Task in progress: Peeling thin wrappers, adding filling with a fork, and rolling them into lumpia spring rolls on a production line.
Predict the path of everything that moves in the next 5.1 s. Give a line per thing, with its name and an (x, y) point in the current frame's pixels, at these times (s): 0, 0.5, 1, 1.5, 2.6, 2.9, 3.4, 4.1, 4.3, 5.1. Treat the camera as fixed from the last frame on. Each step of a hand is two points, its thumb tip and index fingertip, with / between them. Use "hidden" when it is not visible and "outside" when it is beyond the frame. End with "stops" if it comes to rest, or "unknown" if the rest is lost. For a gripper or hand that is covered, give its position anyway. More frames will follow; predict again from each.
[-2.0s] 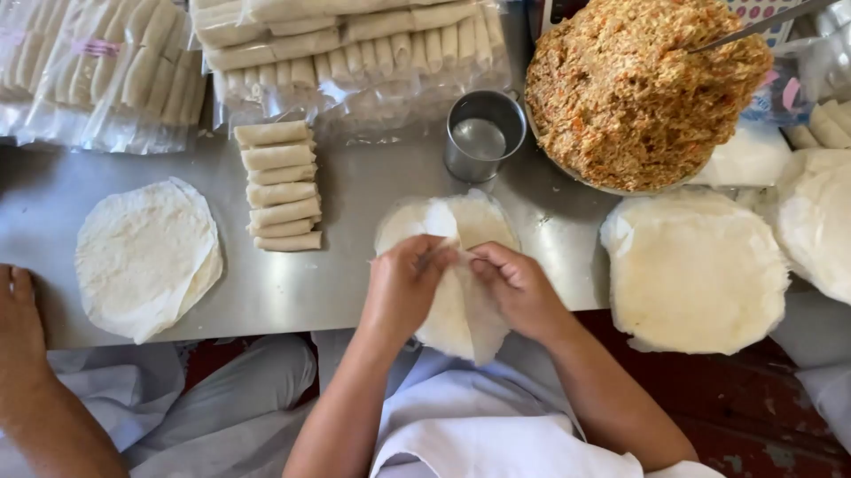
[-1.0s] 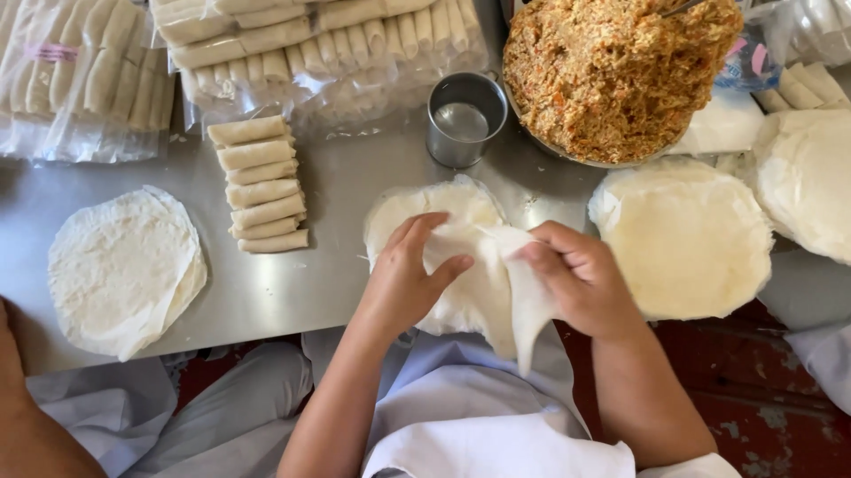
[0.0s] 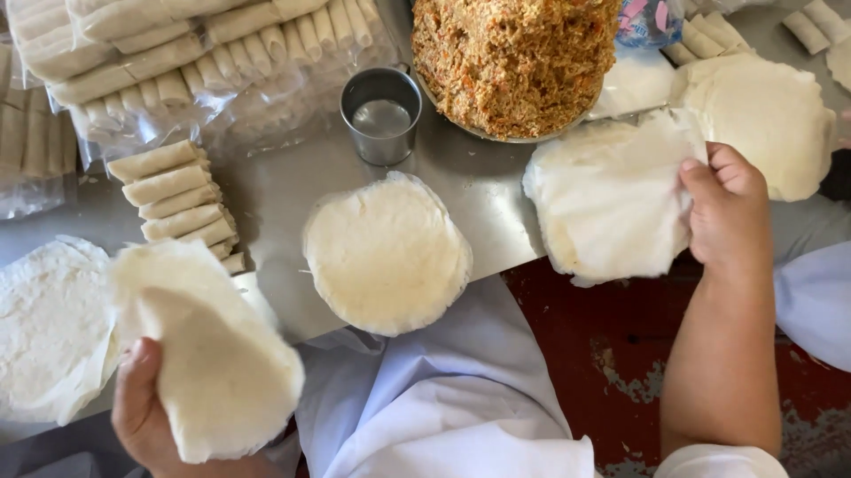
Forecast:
thin round lumpia wrapper: (618, 197) (598, 196) (598, 196) (598, 196) hidden hidden hidden hidden hidden hidden
thin round lumpia wrapper: (206, 348) (380, 250) (376, 254) (375, 264) (213, 330) (250, 291) (380, 240) (371, 247) (372, 248) (388, 269)
thin round lumpia wrapper: hidden hidden (418, 288) (413, 297) (587, 212) (602, 195) stops
left hand: (170, 335)/(169, 346) (421, 280)/(413, 259) (415, 277)/(403, 250) (396, 260)/(394, 243) (202, 401)/(160, 327) (233, 293)/(223, 280) (433, 269)/(427, 260) (421, 274)/(414, 261) (434, 278)/(430, 268) (402, 277)/(422, 261)
right hand: (684, 162)/(680, 163) (474, 253)/(452, 244) (437, 272)/(458, 269) (422, 257)/(403, 245) (635, 165)/(641, 157) (589, 175)/(576, 175) (455, 268)/(453, 259) (445, 257)/(434, 256) (433, 281)/(437, 269) (431, 273)/(434, 240)

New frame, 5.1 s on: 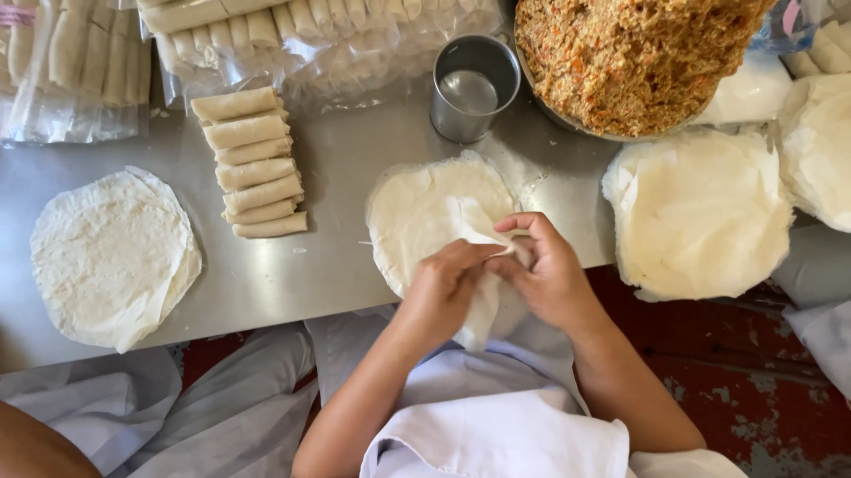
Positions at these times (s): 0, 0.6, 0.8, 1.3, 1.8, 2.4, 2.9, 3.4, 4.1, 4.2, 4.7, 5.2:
thin round lumpia wrapper: (459, 252) (484, 269) (406, 259) (554, 239) (693, 213) (693, 213) (693, 213) (693, 213) (693, 213) (693, 213) hidden hidden
thin round lumpia wrapper: (485, 285) (515, 265) (563, 235) (714, 208) hidden hidden hidden hidden hidden hidden hidden hidden
thin round lumpia wrapper: hidden hidden hidden hidden hidden (446, 228) (457, 256) (458, 271) (318, 271) (370, 243) (442, 239) (443, 228)
thin round lumpia wrapper: hidden hidden hidden hidden hidden hidden (483, 281) (482, 296) (557, 241) (535, 250) (693, 212) (693, 212)
left hand: (471, 262)/(496, 250) (476, 225)/(482, 221) (332, 216)/(334, 211) (502, 254)/(510, 191) (512, 293)/(497, 270) (501, 280)/(496, 280) (472, 269)/(472, 258) (488, 268)/(467, 223) (268, 238)/(271, 231) (347, 218)/(351, 210) (452, 221)/(451, 197) (516, 274)/(509, 256)
right hand: (499, 264)/(507, 230) (537, 221)/(523, 230) (623, 200)/(605, 201) (588, 218)/(584, 207) (575, 240)/(565, 234) (516, 258)/(516, 254) (489, 263)/(494, 236) (490, 254)/(475, 249) (576, 215)/(571, 211) (552, 220)/(541, 204) (516, 264)/(496, 233) (521, 267)/(513, 252)

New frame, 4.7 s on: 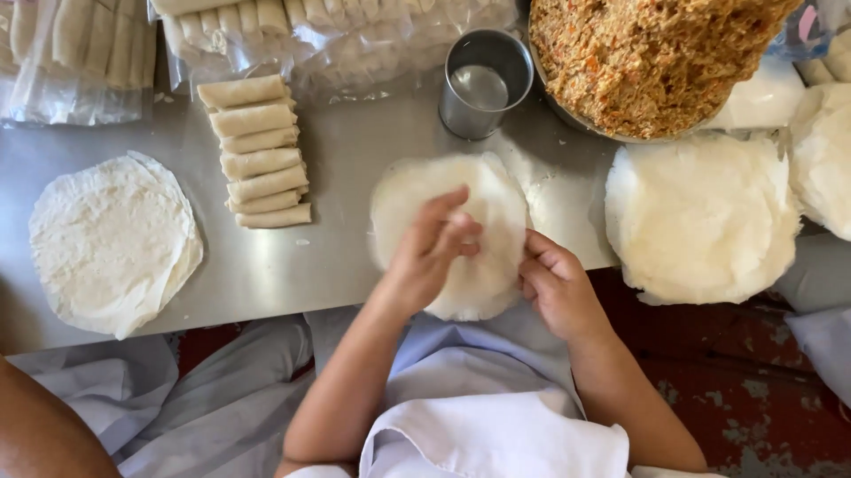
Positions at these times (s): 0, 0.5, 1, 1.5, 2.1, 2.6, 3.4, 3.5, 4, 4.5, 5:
thin round lumpia wrapper: (449, 235) (450, 224) (449, 225) (467, 246) (475, 257) (380, 235) (455, 226) (454, 226) (463, 251) (469, 271) (432, 247)
thin round lumpia wrapper: hidden hidden hidden (499, 264) (505, 278) (570, 240) (707, 219) stops
thin round lumpia wrapper: hidden hidden hidden hidden hidden hidden hidden hidden (489, 292) (491, 298) (541, 247)
left hand: (462, 217)/(460, 194) (523, 274)/(516, 255) (508, 270)/(491, 242) (490, 265)/(487, 226) (487, 248)/(489, 225) (305, 197)/(317, 194) (523, 268)/(519, 275) (512, 265)/(509, 263) (492, 259)/(486, 242) (485, 255)/(479, 235) (380, 225)/(392, 233)
right hand: (522, 263)/(504, 231) (527, 267)/(520, 252) (508, 263)/(511, 247) (515, 247)/(504, 236) (516, 241)/(505, 226) (636, 213)/(629, 216) (748, 223)/(743, 223) (599, 256)/(581, 251) (510, 257)/(506, 247) (503, 243)/(487, 240) (599, 215)/(585, 236)

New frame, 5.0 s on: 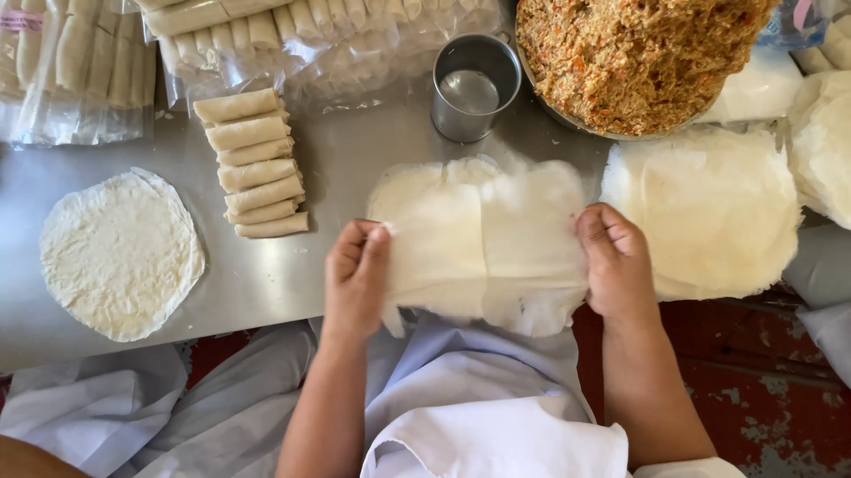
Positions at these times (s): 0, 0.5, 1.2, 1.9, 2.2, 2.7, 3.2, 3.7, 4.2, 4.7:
thin round lumpia wrapper: (425, 250) (342, 263) (445, 232) hidden hidden hidden hidden hidden hidden hidden
thin round lumpia wrapper: (535, 246) (581, 248) (703, 217) stops
thin round lumpia wrapper: hidden hidden hidden (447, 251) (464, 263) (378, 239) (346, 257) hidden hidden hidden
left hand: (373, 231)/(385, 238) (331, 228)/(312, 210) (499, 254)/(493, 258) (500, 269)/(463, 223) (458, 248)/(464, 241) (351, 205)/(354, 215) (305, 240)/(307, 229) (530, 283)/(513, 264) (516, 277)/(502, 262) (489, 266)/(496, 270)
right hand: (590, 211)/(577, 233) (650, 234)/(632, 221) (667, 223)/(644, 222) (462, 254)/(461, 258) (482, 245)/(485, 247) (506, 217)/(529, 170) (479, 242)/(464, 213) (539, 260)/(535, 252) (521, 266)/(515, 265) (501, 271)/(504, 273)

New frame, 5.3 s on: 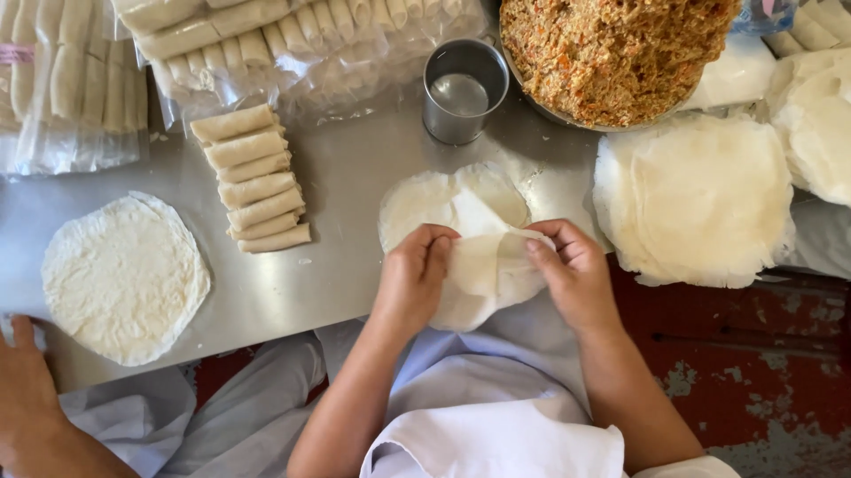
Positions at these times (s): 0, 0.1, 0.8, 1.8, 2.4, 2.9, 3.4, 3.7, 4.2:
thin round lumpia wrapper: (489, 270) (484, 267) (551, 231) (694, 198) (694, 198) (694, 198) (694, 198) hidden hidden
thin round lumpia wrapper: (452, 259) (450, 247) (408, 246) (454, 227) (453, 240) (447, 228) (371, 273) (660, 204) (693, 202)
left hand: (452, 243)/(464, 233) (504, 263)/(482, 229) (337, 223)/(343, 225) (513, 275)/(504, 270) (471, 266)/(474, 254) (410, 209)/(413, 218) (351, 248)/(357, 233) (553, 285)/(540, 229) (503, 245)/(503, 242)
right hand: (526, 245)/(521, 235) (495, 250)/(483, 247) (620, 196)/(619, 201) (528, 266)/(523, 259) (496, 248)/(499, 225) (540, 212)/(551, 171) (489, 255)/(455, 227) (692, 196)/(721, 193) (524, 255)/(515, 250)

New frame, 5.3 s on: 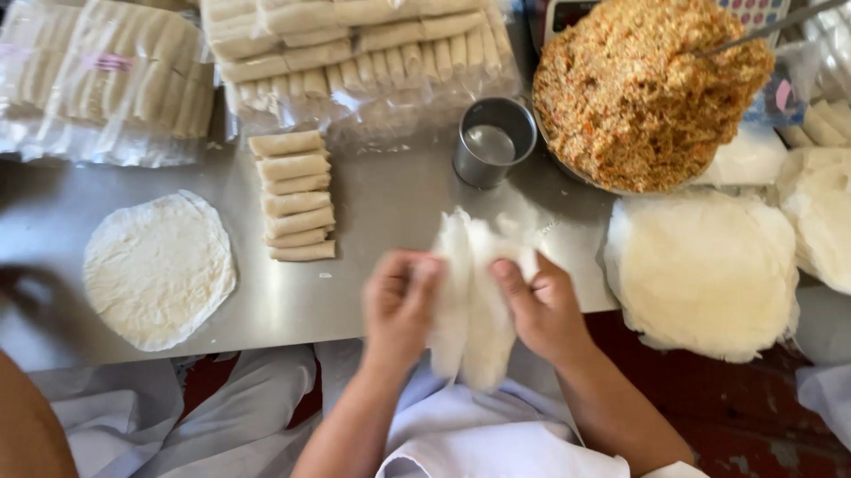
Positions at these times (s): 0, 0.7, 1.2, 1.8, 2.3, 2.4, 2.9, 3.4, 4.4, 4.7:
thin round lumpia wrapper: (468, 295) (282, 303) (651, 252) (705, 264) (705, 264) (705, 264) (705, 264) hidden hidden hidden
thin round lumpia wrapper: hidden (487, 270) (487, 270) (484, 261) (489, 266) (503, 295) (516, 302) (701, 262) stops
thin round lumpia wrapper: hidden hidden hidden hidden (467, 252) (466, 268) (486, 287) (439, 241) (478, 259) (480, 261)
left hand: (433, 264)/(434, 259) (196, 283)/(211, 299) (527, 313)/(525, 272) (500, 285)/(507, 291) (523, 298)/(502, 275) (474, 261)/(471, 264) (478, 270)/(481, 270) (365, 194)/(367, 209) (450, 312)/(456, 312) (462, 323)/(455, 319)
right hand: (497, 250)/(490, 273) (470, 276)/(467, 240) (702, 256)/(701, 239) (537, 296)/(522, 290) (510, 296)/(508, 290) (523, 290)/(517, 289) (523, 265)/(513, 264) (793, 249)/(774, 248) (554, 275)/(531, 259) (542, 285)/(527, 283)

